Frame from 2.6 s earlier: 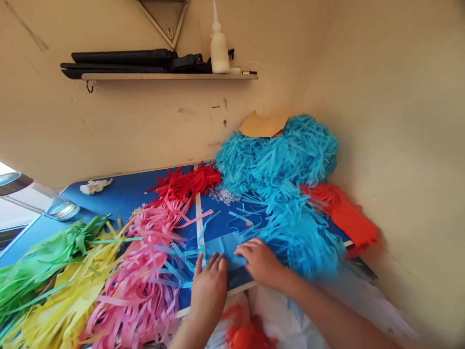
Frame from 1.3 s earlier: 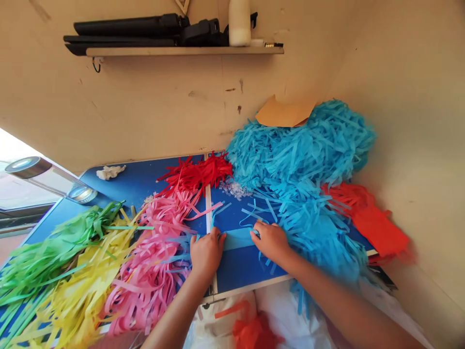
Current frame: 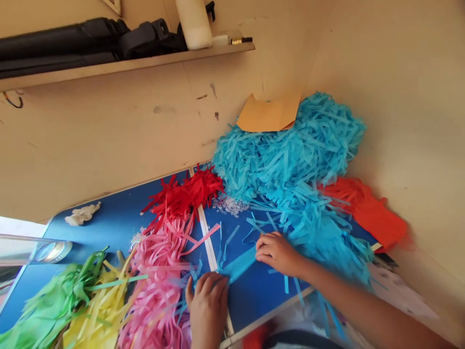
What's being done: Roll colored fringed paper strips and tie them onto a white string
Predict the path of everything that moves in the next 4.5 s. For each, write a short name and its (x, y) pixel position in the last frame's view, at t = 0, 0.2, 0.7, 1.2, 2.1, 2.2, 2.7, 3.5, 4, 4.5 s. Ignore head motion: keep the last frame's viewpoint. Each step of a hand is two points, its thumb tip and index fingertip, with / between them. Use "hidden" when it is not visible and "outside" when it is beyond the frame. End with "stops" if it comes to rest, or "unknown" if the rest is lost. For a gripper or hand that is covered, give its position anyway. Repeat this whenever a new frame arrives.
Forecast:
left hand: (225, 284)/(229, 280) (230, 283)/(230, 279) (225, 272)/(228, 280) (222, 271)/(225, 269) (226, 273)/(234, 269) (227, 270)/(230, 271) (227, 266)/(226, 271) (237, 264)/(237, 262) (231, 264)/(237, 264) (229, 267)/(230, 268)
right hand: (256, 256)/(257, 260) (256, 257)/(257, 261) (252, 248)/(258, 252) (258, 241)/(255, 240) (250, 251)/(255, 256) (256, 250)/(260, 252) (259, 246)/(263, 247) (243, 255)/(247, 258) (241, 257)/(244, 258) (254, 248)/(256, 250)

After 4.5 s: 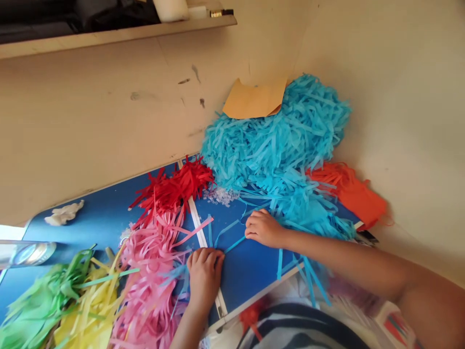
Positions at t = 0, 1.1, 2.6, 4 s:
blue fringed paper strip: (235, 244) (231, 244) (194, 340) (245, 281)
left hand: (220, 254)/(222, 255) (229, 248)/(234, 250) (168, 297)/(179, 296) (238, 274)/(243, 276)
right hand: (245, 235)/(247, 237) (234, 241)/(238, 245) (197, 220)/(194, 224) (244, 266)/(245, 266)

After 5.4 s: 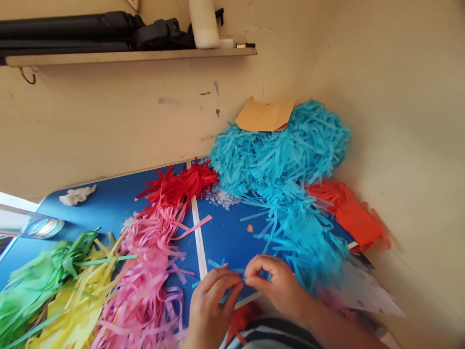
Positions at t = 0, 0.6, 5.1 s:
blue fringed paper strip: (240, 281) (249, 286) hidden
white string: (244, 279) (251, 285) (329, 324)
left hand: (238, 281)/(242, 284) (246, 290)/(250, 292) (289, 327)/(278, 342)
right hand: (244, 279)/(248, 283) (252, 284)/(255, 288) (382, 318)/(391, 320)

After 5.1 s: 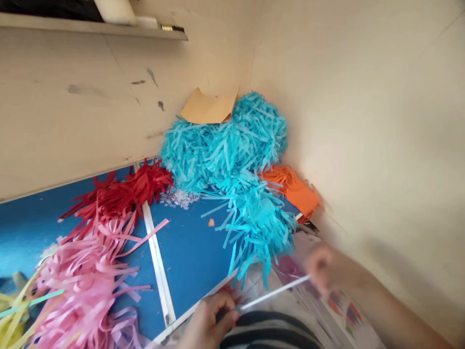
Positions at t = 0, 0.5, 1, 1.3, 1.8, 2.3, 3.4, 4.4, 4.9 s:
blue fringed paper strip: hidden hidden (191, 306) outside outside outside (198, 319) hidden hidden
white string: (275, 292) (291, 246) (239, 268) (188, 285) (193, 285) (191, 289) (263, 222) hidden hidden
right hand: (307, 271)/(316, 271) (415, 166)/(428, 164) (273, 213)/(270, 225) (164, 303)/(170, 319) (169, 303)/(176, 321) (172, 306)/(177, 300) (299, 154)/(269, 163) (136, 206)/(137, 206) (148, 170)/(147, 162)

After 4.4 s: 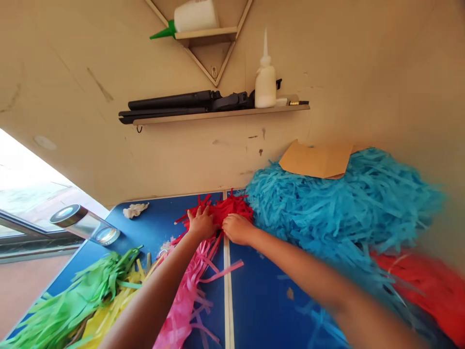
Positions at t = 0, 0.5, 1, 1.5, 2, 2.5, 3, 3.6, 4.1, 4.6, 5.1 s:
red fringed paper strip: (222, 209) (219, 209) (219, 208) (220, 207) (220, 208) (221, 208) (180, 183) (189, 185) (196, 187) (218, 253) (221, 292)
left hand: (217, 224)/(215, 217) (206, 215)/(206, 210) (217, 221)/(214, 217) (213, 210)/(208, 213) (213, 214)/(210, 213) (214, 218)/(210, 212) (158, 160)/(166, 162) (161, 150)/(167, 161) (168, 153)/(177, 155) (197, 288)/(206, 271) (198, 332)/(220, 298)
right hand: (227, 233)/(226, 232) (237, 200)/(237, 191) (233, 220)/(229, 217) (220, 229)/(221, 228) (226, 220)/(227, 212) (212, 238)/(218, 225) (214, 235)/(221, 227) (201, 227)/(196, 220) (192, 207)/(205, 177) outside/(209, 346) unknown

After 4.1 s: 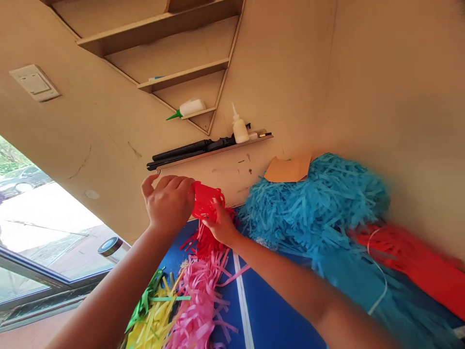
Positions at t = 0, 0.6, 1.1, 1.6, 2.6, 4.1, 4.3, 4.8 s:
red fringed paper strip: (205, 201) (225, 246) (229, 267) (279, 306) (280, 314) (282, 313) (284, 313) (281, 308)
left hand: (189, 182)/(192, 183) (214, 268)/(219, 260) (217, 290)/(229, 271) (250, 341)/(268, 322) (267, 317)/(267, 330) (265, 319)/(275, 320) (271, 326)/(276, 318) (272, 315)/(276, 318)
right hand: (204, 217)/(210, 196) (234, 324)/(224, 294) unknown

